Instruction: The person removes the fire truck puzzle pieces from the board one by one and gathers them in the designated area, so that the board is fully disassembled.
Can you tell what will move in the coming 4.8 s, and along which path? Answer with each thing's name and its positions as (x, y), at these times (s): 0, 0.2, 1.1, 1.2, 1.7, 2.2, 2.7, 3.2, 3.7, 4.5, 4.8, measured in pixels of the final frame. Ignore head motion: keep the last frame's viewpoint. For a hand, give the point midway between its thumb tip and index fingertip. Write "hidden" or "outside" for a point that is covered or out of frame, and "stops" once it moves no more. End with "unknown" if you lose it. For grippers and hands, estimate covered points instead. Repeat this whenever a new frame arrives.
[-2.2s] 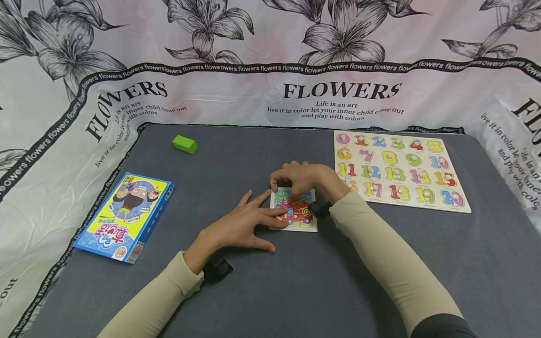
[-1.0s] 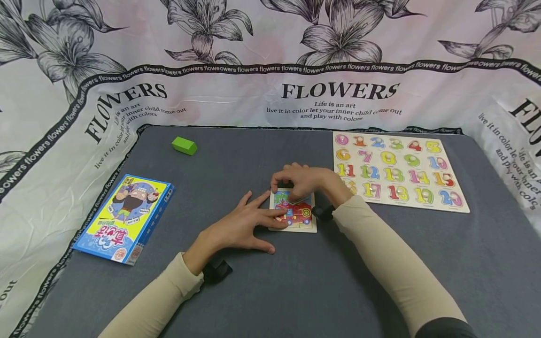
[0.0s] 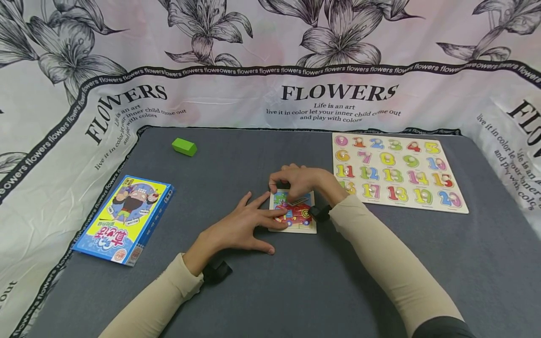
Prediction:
blue-green corner jigsaw piece: (280, 197) (280, 197) (280, 197) (280, 197) (280, 197) (280, 197) (280, 197) (280, 198) (281, 197) (286, 183) (290, 171)
right hand: (288, 198) (288, 198) (283, 196) (283, 196) (285, 196) (286, 196) (286, 196) (283, 199) (283, 197) (290, 182) (293, 172)

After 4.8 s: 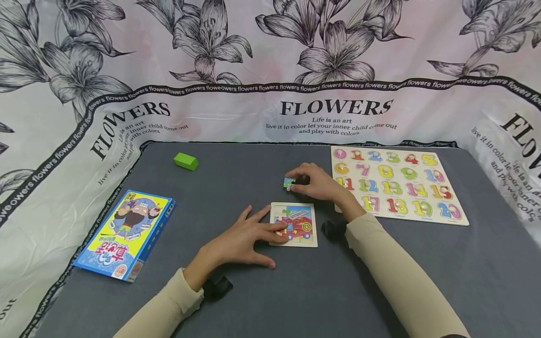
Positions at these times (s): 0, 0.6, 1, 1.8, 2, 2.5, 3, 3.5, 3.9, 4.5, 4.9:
blue-green corner jigsaw piece: (289, 183) (285, 169) (281, 162) (282, 160) (282, 160) (281, 160) (279, 159) (274, 156) stops
right hand: (293, 184) (289, 169) (284, 162) (286, 160) (285, 159) (289, 159) (287, 157) (283, 155) (282, 154) (291, 156) (296, 174)

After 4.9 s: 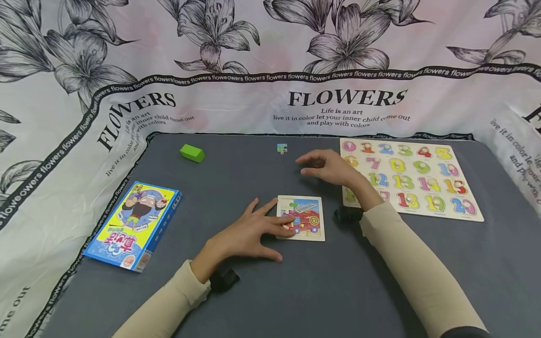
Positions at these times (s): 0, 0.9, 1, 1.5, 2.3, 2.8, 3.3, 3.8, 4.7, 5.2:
right hand: (304, 168) (305, 202) stops

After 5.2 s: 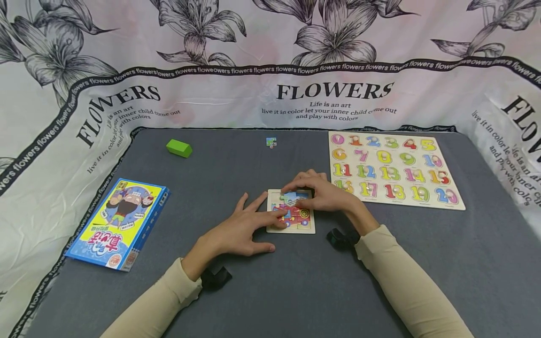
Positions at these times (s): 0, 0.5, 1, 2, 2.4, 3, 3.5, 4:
blue edge jigsaw piece with two tabs: (290, 196) (290, 197) (290, 196) (289, 191) (292, 181) (296, 162) (295, 151) (291, 143)
right hand: (293, 198) (292, 199) (293, 197) (294, 191) (297, 181) (301, 163) (299, 151) (295, 143)

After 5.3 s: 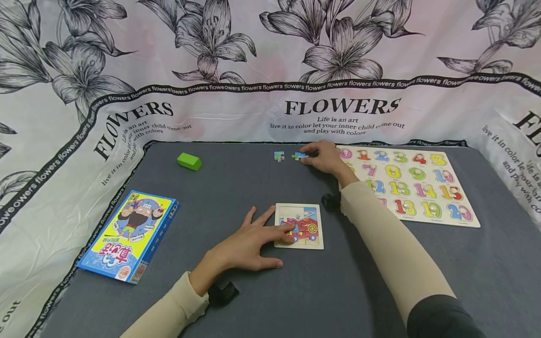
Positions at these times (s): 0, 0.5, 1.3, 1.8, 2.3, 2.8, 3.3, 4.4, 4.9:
right hand: (305, 156) (306, 154) (315, 158) (317, 173) (316, 203) (316, 216) (312, 219) (313, 219) (313, 212)

